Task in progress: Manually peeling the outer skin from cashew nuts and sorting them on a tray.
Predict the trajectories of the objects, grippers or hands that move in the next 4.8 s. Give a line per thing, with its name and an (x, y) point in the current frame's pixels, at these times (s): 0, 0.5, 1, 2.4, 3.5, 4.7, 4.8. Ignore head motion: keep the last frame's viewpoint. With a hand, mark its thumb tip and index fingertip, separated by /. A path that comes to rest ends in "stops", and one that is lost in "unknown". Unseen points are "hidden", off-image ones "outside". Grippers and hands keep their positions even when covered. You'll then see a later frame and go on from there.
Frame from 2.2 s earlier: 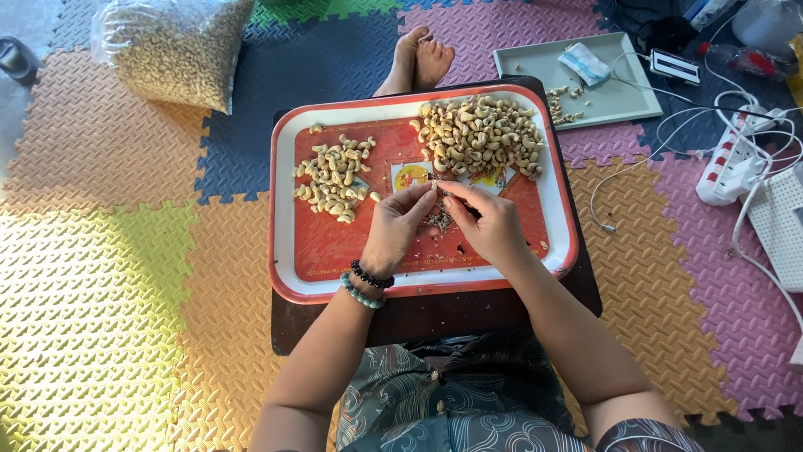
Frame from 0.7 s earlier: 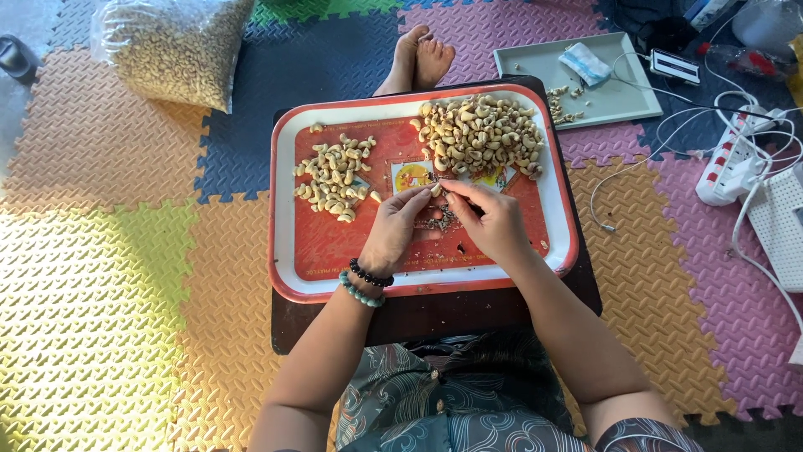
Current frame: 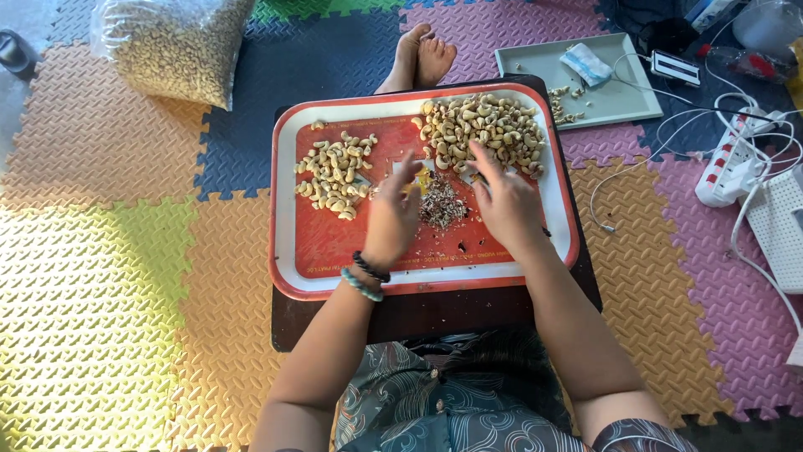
small dark-handled peeling knife: (545, 231) (549, 230) (551, 234) (482, 194) (460, 176) (467, 202) (436, 172)
cashew nut: hidden hidden hidden (445, 197) (431, 182) stops
left hand: (418, 184)/(411, 144) (425, 194)/(444, 174) (401, 189)/(410, 179) (439, 202)/(439, 192) (428, 193)/(429, 173) (436, 192)/(435, 180) (437, 193)/(434, 180)
right hand: (483, 178)/(473, 138) (478, 191)/(475, 152) (481, 194)/(478, 156) (450, 204)/(465, 141) (467, 182)/(457, 153) (448, 190)/(440, 174) (455, 189)/(446, 176)

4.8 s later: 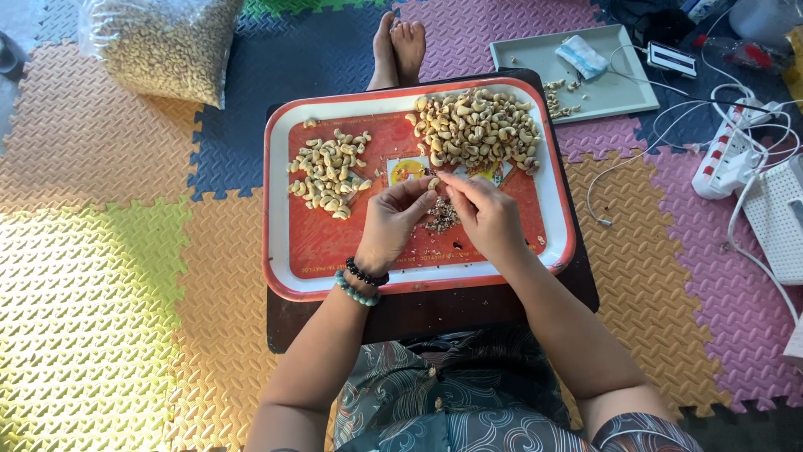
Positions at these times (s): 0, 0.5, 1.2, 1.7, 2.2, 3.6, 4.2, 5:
small dark-handled peeling knife: (433, 172) (467, 202) (471, 202) (466, 206) (464, 204) (463, 205) (467, 200) (472, 192)
left hand: (434, 193)/(431, 181) (434, 196)/(431, 183) (435, 197)/(426, 177) (434, 198)/(424, 178) (433, 199)/(427, 179) (434, 201)/(426, 181) (388, 178)/(386, 165) (430, 194)/(437, 184)
right hand: (452, 189)/(443, 176) (444, 188)/(437, 176) (446, 191)/(441, 175) (441, 198)/(435, 179) (442, 196)/(435, 183) (440, 196)/(433, 181) (487, 169)/(493, 145) (440, 198)/(453, 152)

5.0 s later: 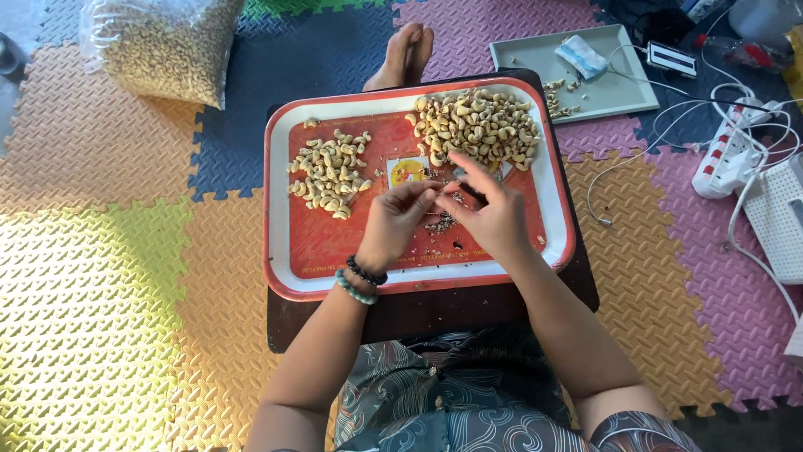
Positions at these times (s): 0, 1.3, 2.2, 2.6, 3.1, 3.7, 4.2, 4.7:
small dark-handled peeling knife: (472, 191) (464, 208) (468, 200) (463, 203) (463, 200) (525, 229) (465, 202) (466, 199)
cashew nut: (439, 188) (423, 183) (428, 189) (428, 181) (428, 185) stops
left hand: (430, 193)/(437, 183) (420, 189)/(422, 173) (420, 184)/(424, 177) (425, 191)/(425, 172) (426, 192)/(428, 176) stops
right hand: (440, 197)/(452, 151) (441, 197)/(432, 188) (448, 188)/(438, 176) stops

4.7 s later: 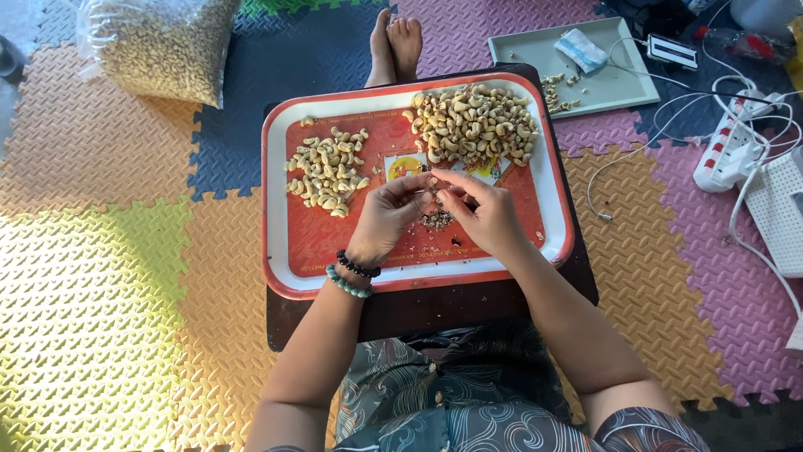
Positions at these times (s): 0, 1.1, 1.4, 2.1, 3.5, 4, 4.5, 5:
small dark-handled peeling knife: (464, 197) (462, 200) (525, 230) (466, 201) (464, 204) (468, 202) (465, 201) (461, 198)

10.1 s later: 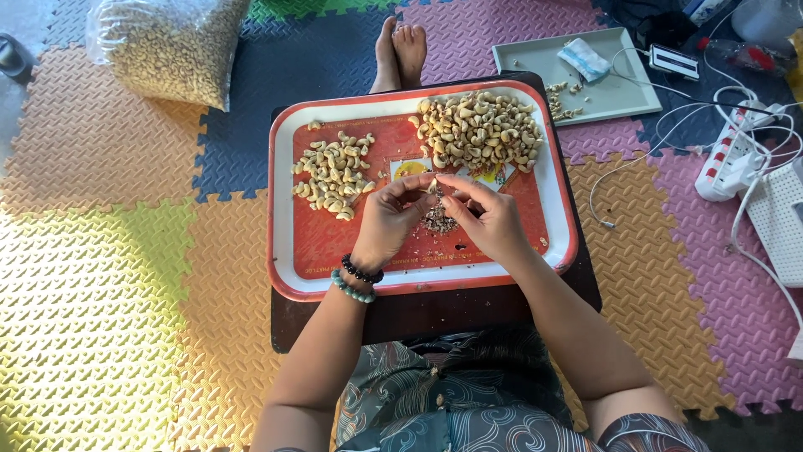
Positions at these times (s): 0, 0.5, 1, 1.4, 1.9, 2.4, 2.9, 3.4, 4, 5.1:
small dark-handled peeling knife: (469, 203) (468, 209) (465, 206) (465, 205) (465, 205) (531, 231) (466, 204) stops
left hand: (437, 201)/(433, 178) (417, 183)/(420, 171) (424, 189)/(425, 178) (424, 189)/(427, 180) (424, 188)/(428, 180) (427, 189)/(429, 180) (435, 198)/(430, 181) (422, 189)/(424, 180) (429, 197)/(430, 182) (430, 194)/(434, 183)

